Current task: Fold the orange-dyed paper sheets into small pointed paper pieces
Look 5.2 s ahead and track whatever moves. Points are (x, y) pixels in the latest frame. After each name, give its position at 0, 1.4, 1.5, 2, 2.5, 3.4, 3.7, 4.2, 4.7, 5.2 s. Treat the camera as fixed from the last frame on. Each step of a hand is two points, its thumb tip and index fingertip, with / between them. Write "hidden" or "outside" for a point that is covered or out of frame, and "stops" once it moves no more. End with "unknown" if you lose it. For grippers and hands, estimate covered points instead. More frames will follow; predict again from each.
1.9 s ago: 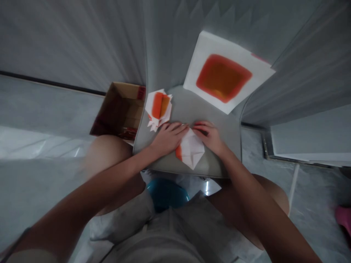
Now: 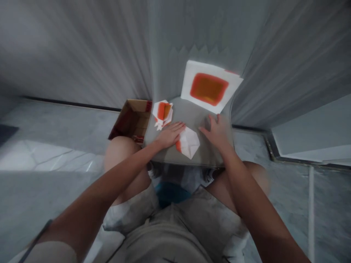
left hand: (179, 135)/(186, 126) (182, 127)/(180, 127) (183, 128)/(180, 125) (185, 127)/(185, 125) (187, 125)/(186, 125) (188, 132)/(191, 132) (186, 132)/(191, 131) (184, 137)/(192, 132) (184, 137)/(193, 132) (187, 135)/(194, 132)
right hand: (199, 127)/(208, 116) (192, 130)/(194, 131) (192, 128)/(195, 129) (195, 130)/(196, 128) (193, 136)/(190, 134) (195, 133)/(191, 133) (197, 129)/(194, 131) (197, 125)/(195, 123) (196, 124)/(194, 124) (193, 126)/(194, 126)

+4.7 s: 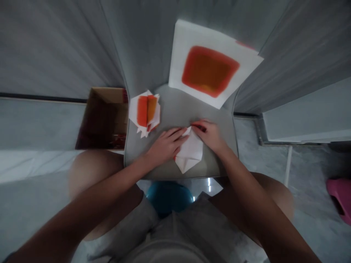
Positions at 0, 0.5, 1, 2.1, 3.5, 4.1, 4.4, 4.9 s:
folded white and orange paper: (189, 150) (188, 150) (185, 155) (180, 148) (178, 142) stops
left hand: (179, 144)/(189, 137) (183, 142)/(192, 137) (183, 138)/(189, 137) (181, 127)/(183, 126) (198, 164)/(195, 146) (198, 164)/(191, 140) (199, 164)/(195, 142) (199, 165)/(195, 143)
right hand: (193, 126)/(190, 124) (189, 129)/(190, 128) (189, 133)/(190, 130) (189, 129)/(188, 129) (201, 145)/(194, 138) (198, 149)/(190, 142) (198, 150)/(189, 143) (201, 141)/(197, 139)

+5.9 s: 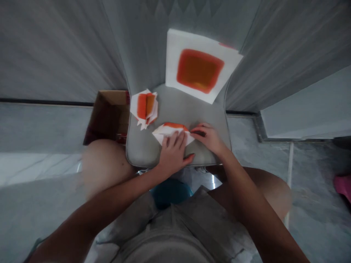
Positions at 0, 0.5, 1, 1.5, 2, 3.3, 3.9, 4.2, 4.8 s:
folded white and orange paper: (173, 134) (173, 134) (173, 135) (173, 134) (173, 135) (180, 140) (183, 135) stops
left hand: (193, 154)/(188, 134) (193, 154)/(188, 133) (193, 154)/(188, 134) (193, 154)/(188, 134) (194, 154)/(189, 136) (180, 122)/(177, 124) (179, 122)/(176, 128) (178, 120)/(175, 128) (176, 118)/(170, 129)
right hand: (191, 133)/(190, 132) (193, 136)/(190, 133) (192, 135)/(190, 133) (192, 135)/(190, 132) (193, 135)/(192, 131) (187, 126)/(185, 127) (184, 120)/(183, 122) (179, 117)/(179, 120) (177, 116)/(178, 118)

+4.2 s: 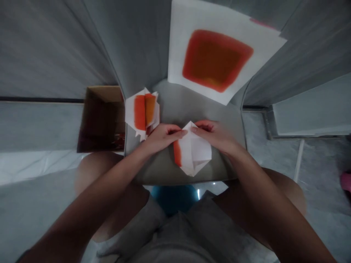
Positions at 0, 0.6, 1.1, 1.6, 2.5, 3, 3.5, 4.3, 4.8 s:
left hand: (188, 132)/(183, 139) (185, 129)/(177, 141) (187, 130)/(178, 142) (188, 131)/(181, 141) (188, 132)/(185, 140) (187, 131)/(185, 138) (188, 130)/(187, 136) (189, 133)/(187, 135) (189, 129)/(187, 131)

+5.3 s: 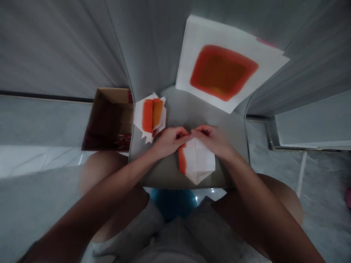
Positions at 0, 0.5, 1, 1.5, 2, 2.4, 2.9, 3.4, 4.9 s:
folded white and orange paper: (196, 159) (198, 154) (201, 154) (200, 155) (200, 158) (203, 158) (200, 156) (202, 150) (180, 173)
left hand: (194, 136)/(187, 140) (194, 136)/(189, 142) (194, 139)/(189, 145) (194, 137)/(191, 143) (195, 135)/(193, 139) (195, 137)/(193, 138) (195, 134)/(193, 135) (191, 129)/(187, 136) (160, 186)/(166, 175)
right hand: (191, 130)/(191, 135) (195, 124)/(199, 132) (199, 123)/(201, 129) (193, 128)/(195, 132) (194, 134)/(196, 139) (195, 134)/(195, 140) (193, 137)/(197, 143) (227, 125)/(220, 128) (200, 181)/(192, 171)

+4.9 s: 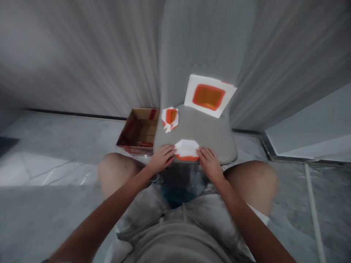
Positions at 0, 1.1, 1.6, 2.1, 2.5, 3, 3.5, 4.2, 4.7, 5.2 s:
folded white and orange paper: (187, 150) (188, 149) (188, 150) (188, 155) (189, 162) (188, 159) (186, 160) (182, 155) (191, 151) (190, 157)
left hand: (174, 157)/(178, 151) (178, 148)/(175, 151) (179, 153)/(185, 147) (182, 164)/(188, 157) (181, 168)/(188, 162) (177, 178)/(177, 172) (190, 163)/(191, 168) (183, 156)/(183, 157) (192, 163)/(193, 165) (188, 164)/(188, 170)
right hand: (201, 157)/(195, 150) (199, 146)/(200, 150) (199, 149)/(201, 149) (200, 167)/(202, 164) (199, 160)/(193, 167) (200, 162)/(198, 170) (200, 166)/(197, 168) (194, 166)/(191, 168) (194, 168)/(193, 168) (196, 163)/(196, 168)

